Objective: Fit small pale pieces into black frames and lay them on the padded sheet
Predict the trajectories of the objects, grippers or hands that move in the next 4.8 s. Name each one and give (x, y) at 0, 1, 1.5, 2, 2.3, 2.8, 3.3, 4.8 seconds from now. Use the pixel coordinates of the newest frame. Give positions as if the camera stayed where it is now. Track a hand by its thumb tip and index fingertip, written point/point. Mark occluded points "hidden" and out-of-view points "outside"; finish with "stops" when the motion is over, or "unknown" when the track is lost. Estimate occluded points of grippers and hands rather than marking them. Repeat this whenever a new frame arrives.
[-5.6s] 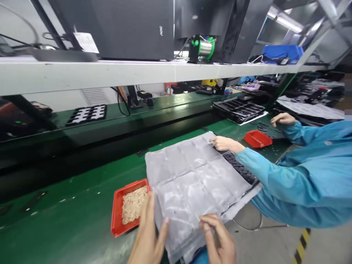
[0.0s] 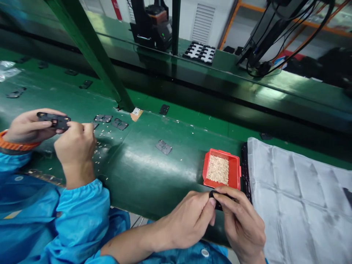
black plastic frame: (217, 199) (211, 195) (209, 200) (202, 197) (206, 199) (208, 200) (208, 203) (207, 200)
left hand: (217, 200)/(213, 221) (205, 192)/(203, 208) (201, 192)/(206, 200) (195, 184)/(198, 195) (201, 193)/(203, 203) (204, 195)/(205, 205) (203, 195)/(203, 207) (198, 200)/(205, 205)
right hand: (225, 202)/(215, 198) (219, 196)/(219, 190) (215, 202)/(214, 196) (215, 205)/(218, 200) (219, 206)/(216, 201) (221, 207)/(216, 201) (222, 212)/(218, 206) (214, 198)/(212, 197)

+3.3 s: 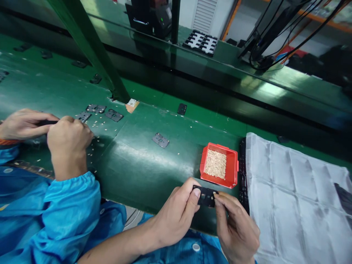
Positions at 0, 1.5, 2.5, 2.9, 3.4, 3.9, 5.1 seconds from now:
black plastic frame: (205, 197) (204, 194) (200, 193) (201, 194) (202, 195) (197, 194) (165, 142)
left hand: (201, 189)/(199, 201) (195, 193)/(202, 199) (191, 190)/(197, 198) (192, 190)/(196, 199) (193, 194)/(197, 201) (189, 189)/(192, 200) (157, 141)/(161, 139)
right hand: (219, 205)/(215, 200) (212, 192)/(209, 191) (210, 192)/(205, 191) (212, 192)/(206, 190) (211, 191)/(208, 194) (209, 193)/(202, 193) (192, 198)/(183, 197)

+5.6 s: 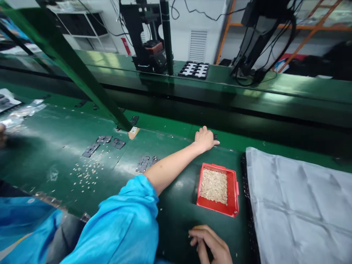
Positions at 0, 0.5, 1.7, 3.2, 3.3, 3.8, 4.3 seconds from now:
black plastic frame: (213, 137) (240, 165) (189, 252) (164, 230) (163, 229) stops
left hand: (218, 143)/(210, 135) (224, 157)/(227, 160) (199, 244)/(202, 254) (186, 230)/(181, 244) (186, 229)/(181, 244) (184, 226)/(182, 239) (175, 220)/(173, 237)
right hand: (201, 236)/(190, 237) (224, 245)/(215, 236) (223, 247)/(216, 243) (195, 225)/(183, 223) (195, 226)/(182, 224) (192, 224)/(180, 225) (199, 221)/(203, 212)

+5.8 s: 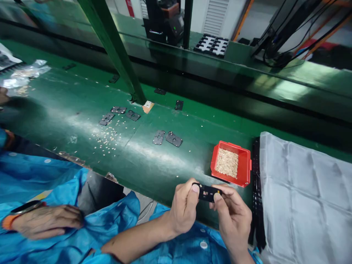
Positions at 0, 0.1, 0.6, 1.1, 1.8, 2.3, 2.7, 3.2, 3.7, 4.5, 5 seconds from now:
black plastic frame: (207, 193) (208, 194) (207, 197) (200, 190) (202, 190) (201, 177) (172, 148) (176, 142) stops
black plastic frame: (179, 105) (179, 105) (179, 105) (179, 105) (179, 105) (179, 105) (179, 105) (179, 105) (227, 101) (255, 206) (246, 204)
left hand: (196, 183)/(197, 201) (196, 185)/(199, 201) (196, 192)/(199, 203) (196, 179)/(191, 193) (193, 179)/(190, 195) (189, 179)/(195, 176) (166, 151)/(168, 148) (188, 116)/(183, 114) (216, 116)/(213, 113) (248, 208)/(240, 212) (247, 210)/(230, 209)
right hand: (215, 193)/(211, 191) (217, 192)/(213, 192) (218, 192)/(214, 195) (209, 190)/(206, 189) (211, 187)/(206, 186) (206, 185)/(215, 168) (199, 189)/(195, 185) (200, 193)/(195, 191) unknown

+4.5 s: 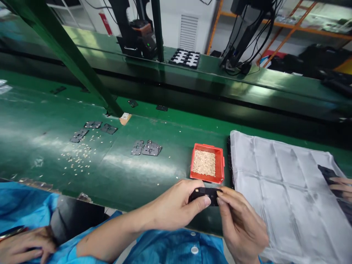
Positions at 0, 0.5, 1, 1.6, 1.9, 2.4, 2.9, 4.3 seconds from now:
black plastic frame: (206, 196) (202, 197) (198, 194) (190, 195) (188, 195) (193, 195) (193, 193) (176, 196)
left hand: (212, 201)/(207, 206) (211, 203)/(198, 206) (202, 203)/(198, 206) (195, 205)/(206, 204) (196, 203)/(207, 205) (198, 204)/(200, 205) (190, 190)/(191, 201) (175, 190)/(176, 204)
right hand: (220, 200)/(217, 196) (218, 203)/(215, 197) (216, 206)/(214, 201) (203, 201)/(192, 198) (201, 200)/(190, 198) (206, 201)/(199, 202) (206, 198)/(204, 189) (195, 195)/(193, 194)

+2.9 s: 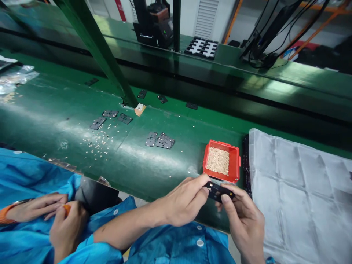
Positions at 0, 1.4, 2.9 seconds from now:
black plastic frame: (218, 192) (203, 193) (190, 192)
left hand: (208, 188)/(208, 198) (192, 186)/(192, 199) (181, 182)/(175, 197)
right hand: (223, 197)/(222, 188) (212, 193)/(210, 191) (197, 190)/(200, 194)

